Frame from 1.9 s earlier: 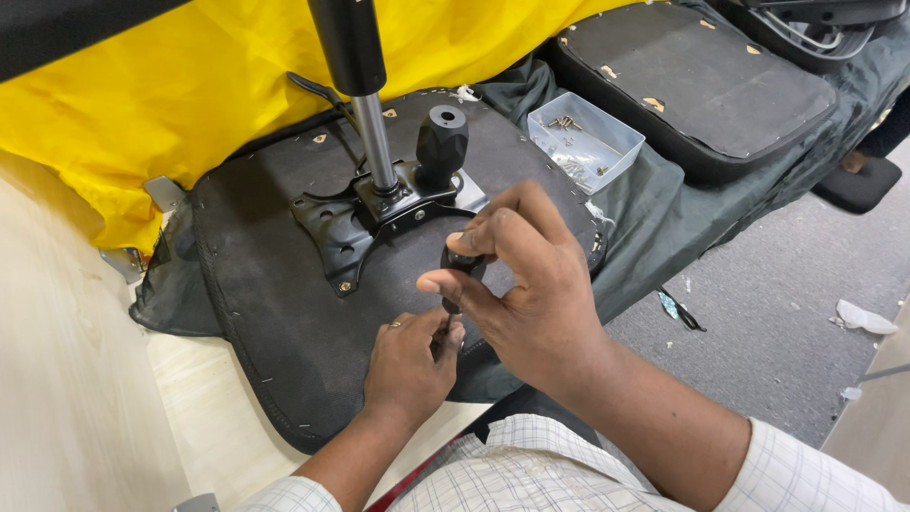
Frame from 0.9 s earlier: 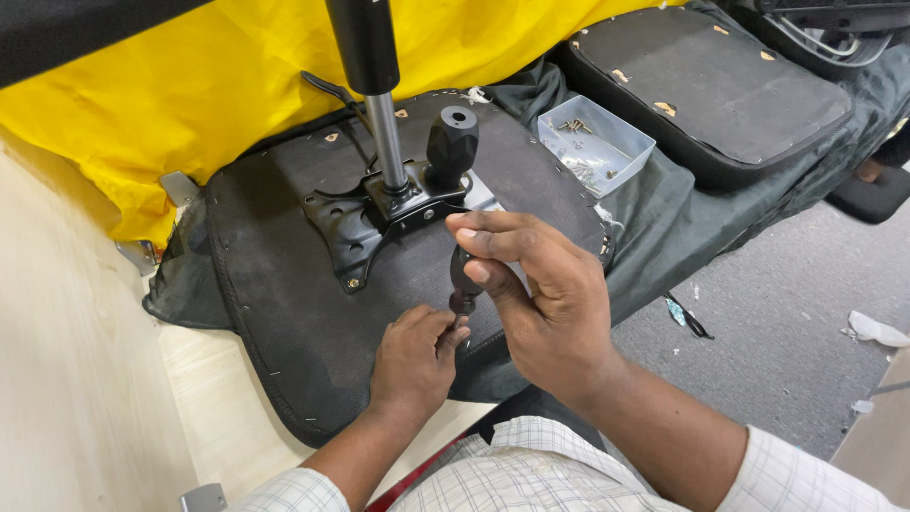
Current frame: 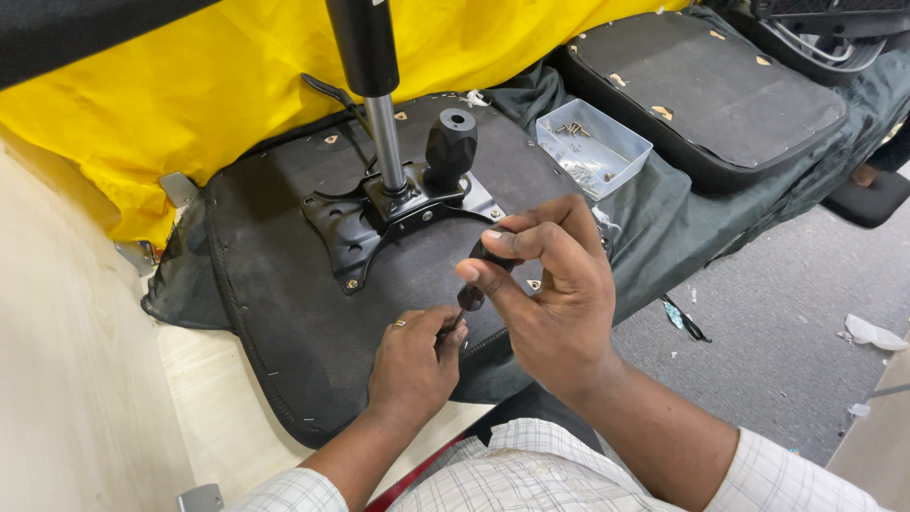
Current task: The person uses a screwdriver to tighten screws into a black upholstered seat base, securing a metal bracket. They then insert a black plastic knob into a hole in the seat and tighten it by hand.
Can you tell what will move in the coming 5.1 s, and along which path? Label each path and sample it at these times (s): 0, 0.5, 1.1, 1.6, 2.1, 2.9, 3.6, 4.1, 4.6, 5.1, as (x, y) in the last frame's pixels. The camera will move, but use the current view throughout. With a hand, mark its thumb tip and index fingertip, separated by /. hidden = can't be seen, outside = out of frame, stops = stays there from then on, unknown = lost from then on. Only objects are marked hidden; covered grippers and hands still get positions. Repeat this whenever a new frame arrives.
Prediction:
black-handled screwdriver: (475, 289) (464, 290) (457, 294) (460, 290) (460, 283) (458, 291) (462, 285) (454, 291) (450, 297) (458, 295)
right hand: (462, 271)/(487, 252) (467, 272)/(469, 249) (460, 282)/(464, 262) (468, 263)/(467, 251) (486, 256)/(469, 239) (461, 266)/(457, 242) (439, 254)/(475, 233) (441, 262)/(467, 240) (436, 268)/(475, 246) (462, 270)/(486, 242)

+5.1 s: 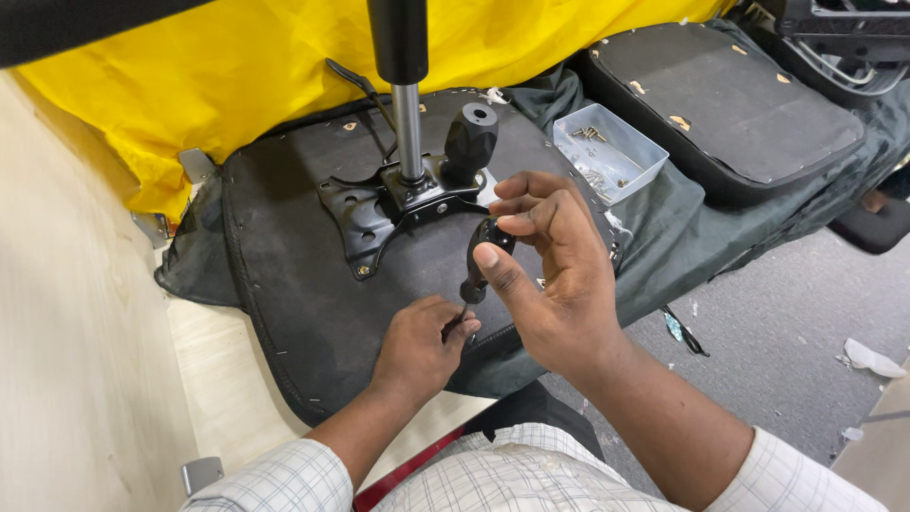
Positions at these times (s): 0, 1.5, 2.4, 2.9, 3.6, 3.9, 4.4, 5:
right hand: (481, 256)/(506, 230) (487, 238)/(504, 220) (516, 256)/(508, 230) (475, 250)/(506, 231) (480, 259)/(477, 216) (469, 253)/(462, 224) (493, 236)/(506, 245) (489, 257)/(507, 242)

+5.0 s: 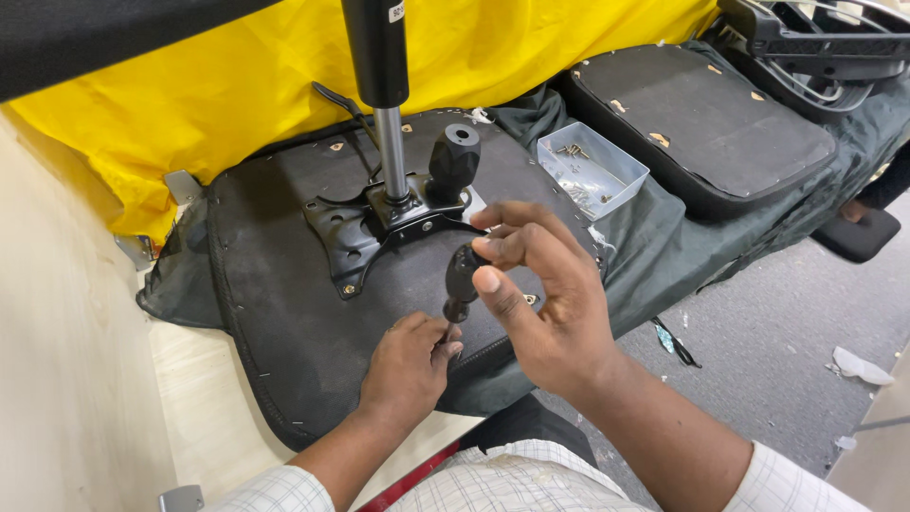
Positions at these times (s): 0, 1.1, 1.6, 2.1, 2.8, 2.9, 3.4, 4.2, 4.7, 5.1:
right hand: (472, 277)/(489, 261) (462, 293)/(479, 266) (483, 273)/(481, 250) (450, 294)/(509, 272) (476, 293)/(479, 253) (476, 288)/(476, 248) (464, 284)/(498, 256) (483, 269)/(480, 245) (476, 274)/(482, 246) (505, 258)/(494, 230)

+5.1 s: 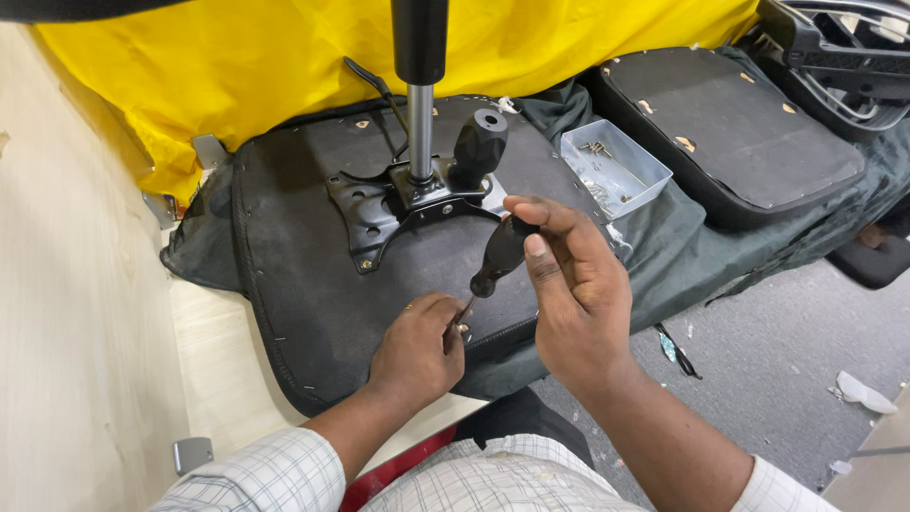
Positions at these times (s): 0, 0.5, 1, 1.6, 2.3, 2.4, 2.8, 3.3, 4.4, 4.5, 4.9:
left hand: (456, 330)/(459, 313) (465, 327)/(460, 320) (475, 330)/(455, 331) (478, 329)/(459, 331) (476, 334)/(464, 329) (481, 334)/(462, 325) (468, 339)/(464, 328) (484, 340)/(457, 338) (486, 336)/(464, 329) (481, 331)/(467, 324) (481, 328)/(462, 332)
right hand: (528, 244)/(520, 214) (531, 244)/(518, 218) (516, 252)/(519, 227) (510, 248)/(538, 231) (505, 250)/(523, 218) (519, 244)/(527, 211) (500, 253)/(525, 218) (500, 252)/(513, 219) (491, 254)/(508, 220) (499, 248)/(511, 218) (502, 248)/(520, 211)

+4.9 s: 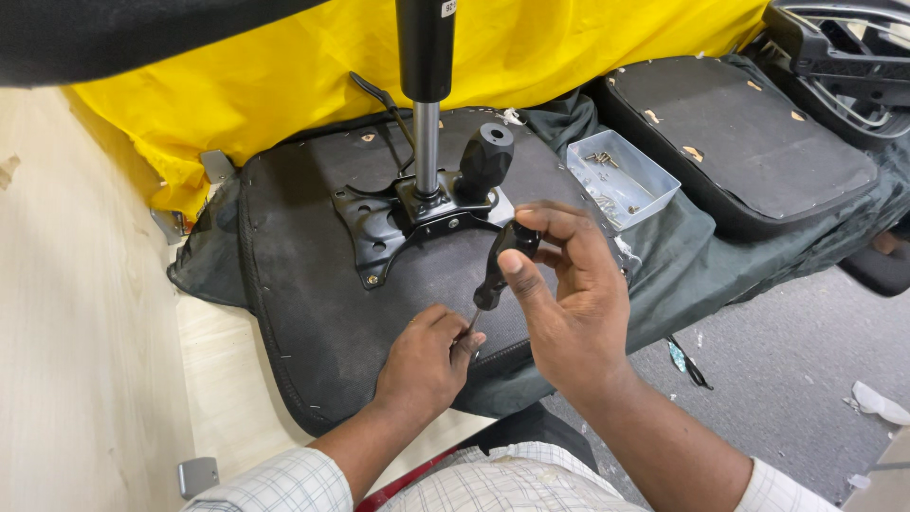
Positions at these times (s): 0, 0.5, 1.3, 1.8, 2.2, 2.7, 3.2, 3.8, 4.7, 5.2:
right hand: (505, 261)/(522, 224) (538, 253)/(537, 217) (535, 255)/(535, 211) (520, 260)/(541, 214) (503, 267)/(521, 226) (525, 267)/(533, 214) (509, 268)/(526, 224) (504, 272)/(517, 228) (530, 266)/(527, 224) (497, 273)/(523, 238)

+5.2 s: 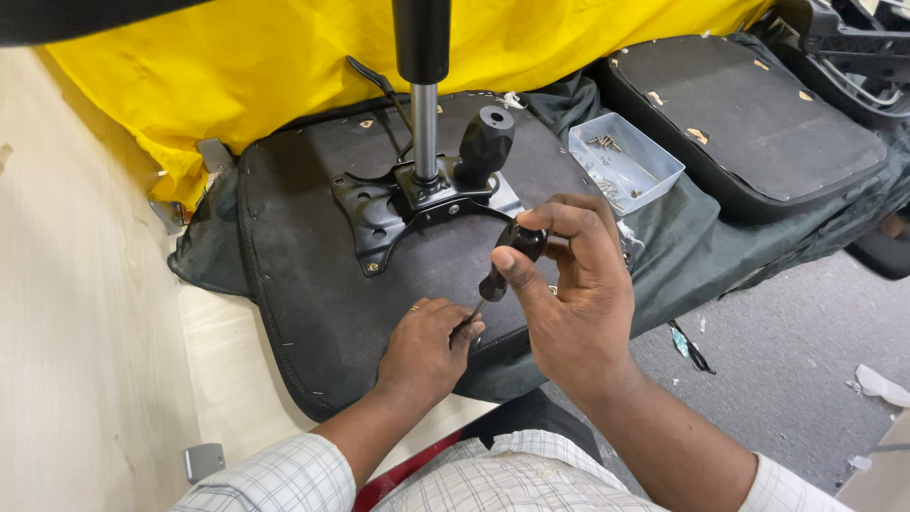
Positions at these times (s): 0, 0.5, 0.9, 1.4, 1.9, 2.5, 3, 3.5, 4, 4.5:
black-handled screwdriver: (498, 277) (499, 273) (493, 280) (497, 276) (501, 272) (498, 278) (535, 284) (495, 318) (491, 328) (553, 371)
left hand: (485, 326)/(472, 323) (481, 327)/(471, 324) (488, 331)/(470, 337) (488, 325)/(469, 329) (481, 328)/(472, 319) (479, 331)/(474, 325) (470, 313)/(467, 316) (469, 317)/(469, 315) (465, 310)/(457, 311) (471, 294)/(468, 307)
right hand: (497, 260)/(522, 223) (535, 243)/(532, 199) (494, 259)/(516, 221) (510, 255)/(522, 213) (531, 248)/(530, 202) (518, 260)/(517, 222) (529, 248)/(557, 201) (472, 318)/(484, 308) (473, 335)/(482, 325) (478, 307)/(479, 318)

